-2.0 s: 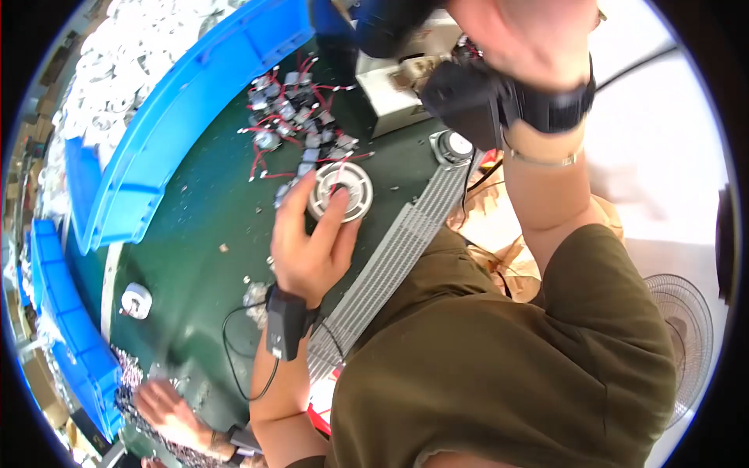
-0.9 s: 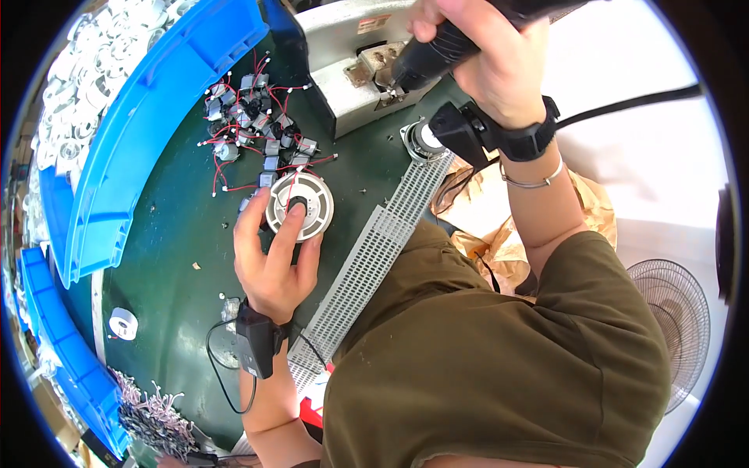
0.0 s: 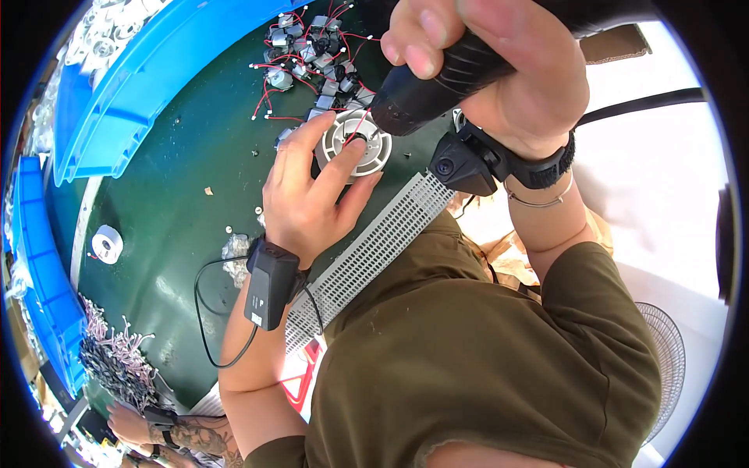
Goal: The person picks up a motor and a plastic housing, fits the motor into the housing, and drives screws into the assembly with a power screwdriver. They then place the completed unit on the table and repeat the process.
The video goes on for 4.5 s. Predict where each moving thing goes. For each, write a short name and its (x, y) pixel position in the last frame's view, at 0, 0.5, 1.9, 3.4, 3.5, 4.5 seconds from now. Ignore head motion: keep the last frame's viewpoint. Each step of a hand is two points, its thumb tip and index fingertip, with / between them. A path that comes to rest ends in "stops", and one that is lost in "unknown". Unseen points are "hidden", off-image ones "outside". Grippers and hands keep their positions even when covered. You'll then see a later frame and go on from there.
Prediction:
black power screwdriver: (462, 68) (470, 58) hidden hidden hidden (213, 2)
white round housing with fitted motor: (355, 144) (355, 144) (121, 224) stops
small gray motor with red wire: hidden hidden (244, 111) (301, 125) (310, 135) (302, 187)
left hand: (365, 173)/(358, 144) (368, 178)/(360, 147) (266, 112)/(243, 110) (310, 191)/(281, 169) (330, 204)/(298, 180) (323, 194)/(270, 142)
right hand: outside (375, 54)/(366, 25) (297, 140)/(287, 97) (335, 143)/(313, 83) (332, 149)/(311, 93) (328, 196)/(300, 181)

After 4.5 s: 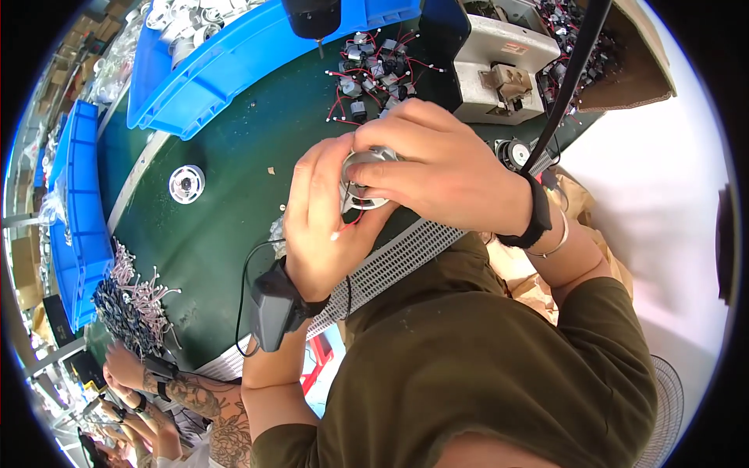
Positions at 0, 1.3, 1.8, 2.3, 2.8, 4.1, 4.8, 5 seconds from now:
white round plastic housing: (369, 178) (284, 115) stops
white round plastic housing: hidden hidden outside (439, 137) hidden (375, 169) (346, 180) (325, 190)
small gray motor with red wire: (362, 178) (283, 115) stops
small gray motor with red wire: hidden (348, 117) (360, 130) (403, 61) (496, 118) (396, 163) (353, 179) (323, 189)
left hand: (376, 189)/(345, 135) outside (193, 7)/outside (342, 133)/(335, 108) (488, 162)/(492, 146) (393, 181)/(350, 131) (356, 185)/(342, 179) (344, 197)/(309, 172)
right hand: (381, 189)/(362, 170) (351, 132)/(335, 113) (362, 148)/(348, 123) (399, 74)/(404, 42) (504, 133)/(499, 99) (391, 191)/(395, 150) (358, 195)/(357, 172) (372, 175)/(363, 158)

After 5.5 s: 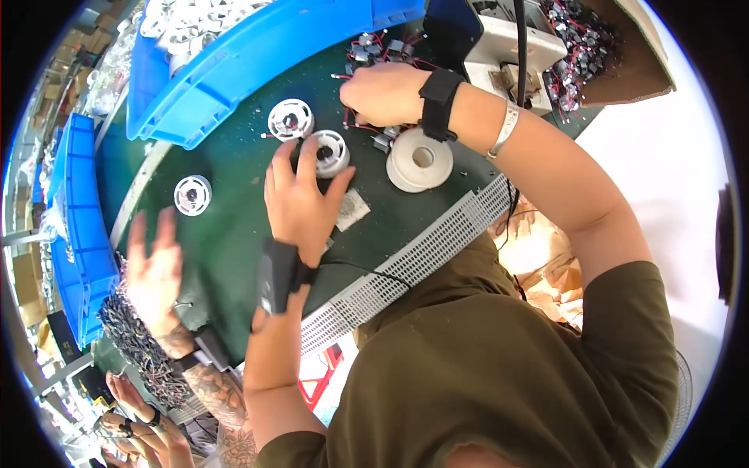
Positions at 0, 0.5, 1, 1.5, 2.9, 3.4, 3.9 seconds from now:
black power screwdriver: outside outside outside outside outside (520, 1) (586, 91)
white round plastic housing: hidden hidden hidden (207, 17) (425, 164) (419, 155) (423, 156)
small gray motor with red wire: hidden (376, 68) (397, 65) (435, 73) (421, 164) (418, 154) (422, 156)
left hand: (343, 172)/(316, 140) outside (214, 26)/(220, 8) (205, 30)/(195, 4) (427, 191)/(415, 140) (427, 185)/(400, 130) (425, 197)/(394, 147)
right hand: (366, 118)/(368, 105) (397, 98)/(373, 79) (401, 81)/(387, 60) (454, 93)/(427, 63) (440, 5)/outside unknown

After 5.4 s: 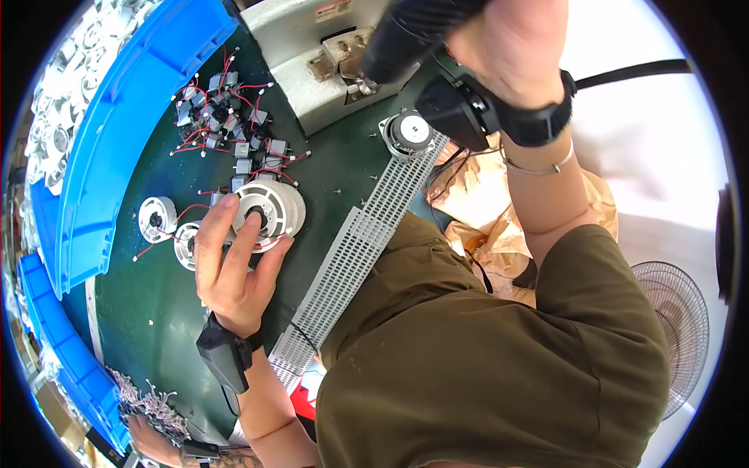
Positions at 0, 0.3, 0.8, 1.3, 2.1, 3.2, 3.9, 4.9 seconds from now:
black power screwdriver: (419, 29) (414, 43) (272, 112) (267, 117) (465, 21) (419, 8) (417, 14) (444, 31)
white round plastic housing: (192, 245) (192, 245) (192, 245) (192, 245) (192, 245) (164, 291) (261, 235) (257, 215)
white round plastic housing: (262, 215) (264, 207) (266, 208) (270, 210) (119, 322) (114, 352) stops
small gray motor with red wire: (192, 246) (192, 246) (192, 246) (192, 246) (192, 246) (161, 292) (260, 235) (252, 216)
small gray motor with red wire: (256, 218) (259, 210) (263, 212) (266, 212) hidden (113, 352) stops
left hand: (275, 238)/(254, 215) (287, 228)/(260, 209) (292, 227)/(265, 207) (302, 226)/(271, 206) (134, 321)/(112, 333) (188, 289)/(139, 267) (286, 242)/(240, 208) (297, 220)/(230, 194)

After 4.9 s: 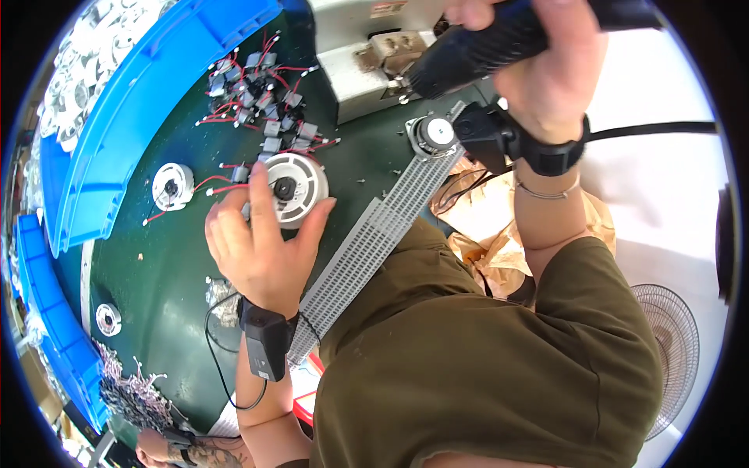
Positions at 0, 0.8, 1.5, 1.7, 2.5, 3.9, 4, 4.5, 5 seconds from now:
black power screwdriver: (491, 47) (318, 105) (304, 121) (289, 133) (464, 10) (515, 42) (494, 48) (458, 57) (324, 89)
white round plastic housing: (172, 186) (172, 186) (172, 186) (172, 186) (172, 186) (177, 177) (175, 179) (294, 192) (296, 187)
white round plastic housing: (289, 188) (294, 185) (296, 187) (292, 189) (112, 296) (117, 304) stops
small gray motor with red wire: (170, 186) (170, 186) (170, 186) (170, 186) (170, 186) (175, 178) (174, 180) (291, 195) (293, 189)
small gray motor with red wire: (284, 188) (292, 185) (293, 186) (291, 188) hidden hidden hidden (116, 296) (116, 296)
left hand: (321, 203)/(262, 167) (305, 212)/(296, 186) (310, 215)/(300, 187) (312, 216)/(300, 188) (126, 303)/(109, 295) (182, 204)/(167, 168) (191, 195)/(178, 164) (298, 218)/(283, 188) (306, 210)/(294, 185)
right hand: outside (395, 9)/outside (351, 49)/outside (290, 81)/(267, 7) unknown

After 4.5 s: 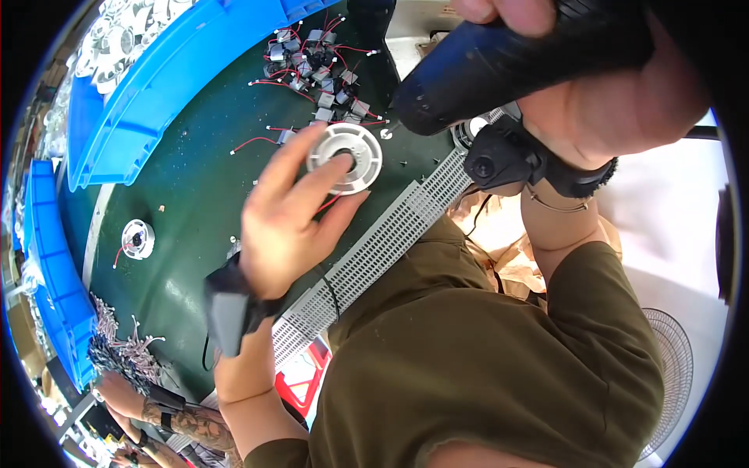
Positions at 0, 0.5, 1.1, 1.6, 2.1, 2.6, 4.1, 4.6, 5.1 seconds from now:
black power screwdriver: (515, 58) (417, 59) (384, 74) (360, 77) (395, 37) outside stops
white round plastic housing: (345, 158) (343, 157) (344, 156) (345, 156) (147, 220) stops
white round plastic housing: hidden hidden hidden hidden hidden hidden (355, 150) (342, 158) (342, 160)
small gray motor with red wire: (343, 160) (341, 158) (342, 158) (343, 157) (146, 222) stops
small gray motor with red wire: (284, 176) (284, 176) (284, 176) (284, 176) (284, 176) (268, 162) (423, 85) (359, 134) (341, 157)
left hand: (338, 189)/(333, 155) (344, 185)/(339, 157) (356, 186)/(346, 162) (355, 184)/(344, 160) (157, 221)/(131, 205) (247, 155)/(248, 146) (378, 182)/(349, 147) (362, 184)/(333, 119) (364, 182)/(333, 128)
right hand: (635, 66)/outside (483, 27)/outside (379, 41)/outside (280, 15)/outside unknown

